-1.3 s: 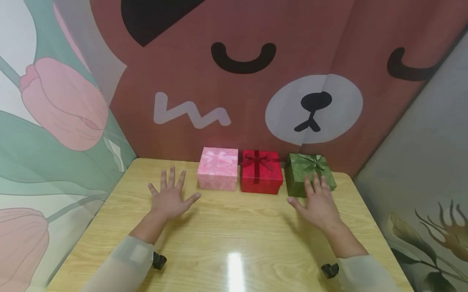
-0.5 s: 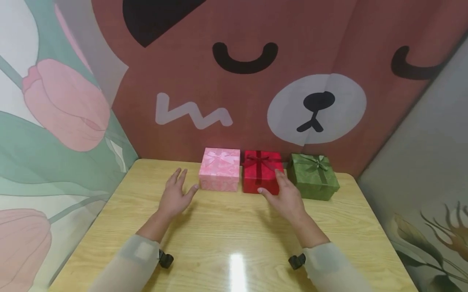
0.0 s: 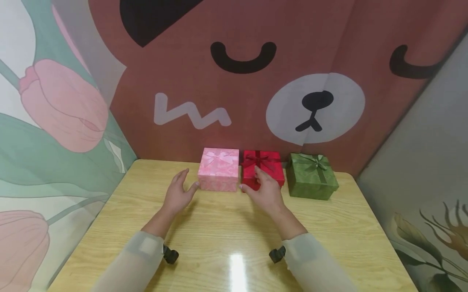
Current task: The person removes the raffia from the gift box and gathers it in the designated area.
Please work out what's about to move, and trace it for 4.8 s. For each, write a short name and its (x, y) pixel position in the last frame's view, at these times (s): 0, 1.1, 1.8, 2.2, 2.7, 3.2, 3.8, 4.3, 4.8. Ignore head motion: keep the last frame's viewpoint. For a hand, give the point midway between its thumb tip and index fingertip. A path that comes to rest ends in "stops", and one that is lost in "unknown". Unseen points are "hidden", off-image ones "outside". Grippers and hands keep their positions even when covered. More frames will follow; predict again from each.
pink box lid with bow: (219, 163) (219, 163) (218, 164) (217, 167) (217, 170) (219, 175) (222, 183) (223, 193) (226, 202)
pink gift box base: (218, 186) (218, 186) (217, 186) (217, 189) (217, 194) (219, 199) (221, 208) (223, 220) (225, 230)
left hand: (195, 175) (201, 173) (202, 177) (201, 180) (200, 185) (202, 190) (204, 200) (206, 212) (206, 223)
right hand: (250, 176) (235, 176) (237, 179) (237, 181) (238, 184) (240, 190) (244, 199) (247, 212) (250, 223)

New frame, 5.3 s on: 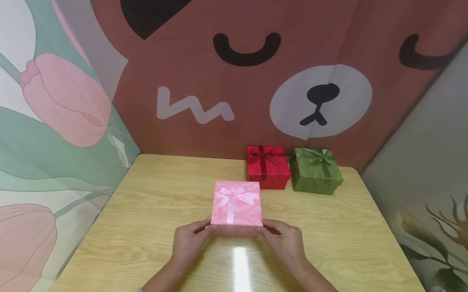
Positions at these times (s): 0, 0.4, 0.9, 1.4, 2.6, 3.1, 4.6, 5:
pink box lid with bow: (237, 204) (246, 203) (251, 200) (252, 200) (248, 188) (241, 183) (214, 197) (205, 200)
pink gift box base: (237, 232) (246, 230) (252, 227) (255, 228) (256, 201) stops
left hand: (216, 223) (226, 222) (232, 219) (233, 218) (225, 206) (217, 201) (187, 194) (176, 193)
right hand: (261, 226) (271, 225) (277, 224) (278, 223) (275, 213) (270, 210) (244, 205) (232, 209)

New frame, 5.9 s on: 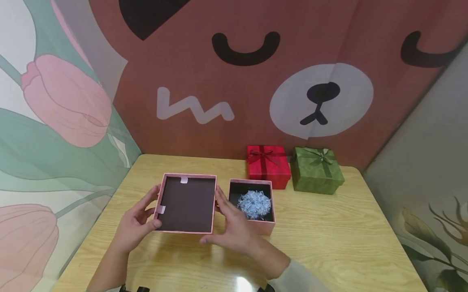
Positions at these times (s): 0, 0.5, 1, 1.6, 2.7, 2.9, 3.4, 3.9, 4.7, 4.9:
pink box lid with bow: (186, 204) (177, 200) (172, 197) (173, 194) (176, 186) (176, 184) stops
left hand: (162, 205) (157, 211) (155, 206) (157, 199) (161, 192) (162, 190) (161, 188) (159, 189) (158, 183) (163, 181)
right hand: (209, 215) (199, 210) (192, 207) (190, 203) (194, 195) (194, 193) (194, 191) (194, 194) (188, 197) (190, 198)

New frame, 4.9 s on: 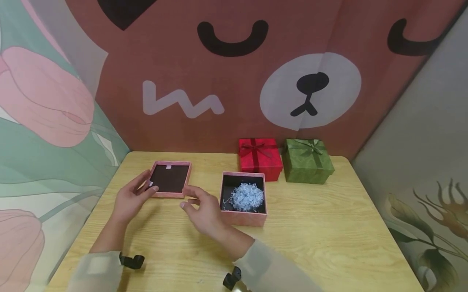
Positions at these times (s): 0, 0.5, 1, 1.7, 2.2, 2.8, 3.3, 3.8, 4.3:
clump of light blue raffia: (246, 197) (246, 197) (246, 197) (246, 197) (246, 197) (232, 197) (232, 197) (237, 194) (236, 190)
left hand: (154, 179) (170, 183) (189, 188) (214, 194) (224, 199) stops
right hand: (182, 195) (195, 197) (209, 199) (233, 193) (238, 195) (235, 197) (241, 194) (245, 188) (244, 183)

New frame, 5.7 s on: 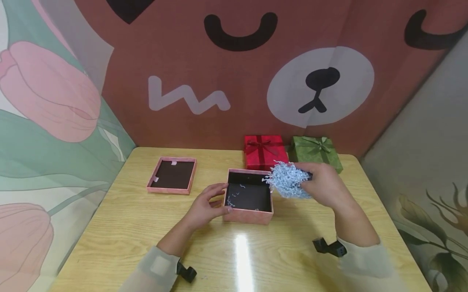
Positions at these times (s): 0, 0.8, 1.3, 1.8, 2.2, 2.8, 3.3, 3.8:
clump of light blue raffia: (288, 180) (324, 195) (337, 205) (341, 214) stops
right hand: (303, 174) (336, 190) (349, 200) (355, 210) (351, 211) (344, 205) (335, 200) (316, 193)

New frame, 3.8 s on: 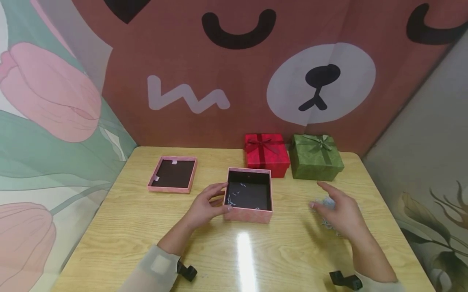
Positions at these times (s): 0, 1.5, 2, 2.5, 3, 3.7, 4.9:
pink gift box base: (249, 195) (248, 195) (248, 195) (237, 195) (227, 194) (221, 186) (217, 166)
left hand: (232, 196) (232, 196) (232, 196) (220, 197) (210, 197) (205, 189) (202, 166)
right hand: (317, 192) (270, 202) (270, 202) (259, 202) (249, 200) (242, 190) (237, 168)

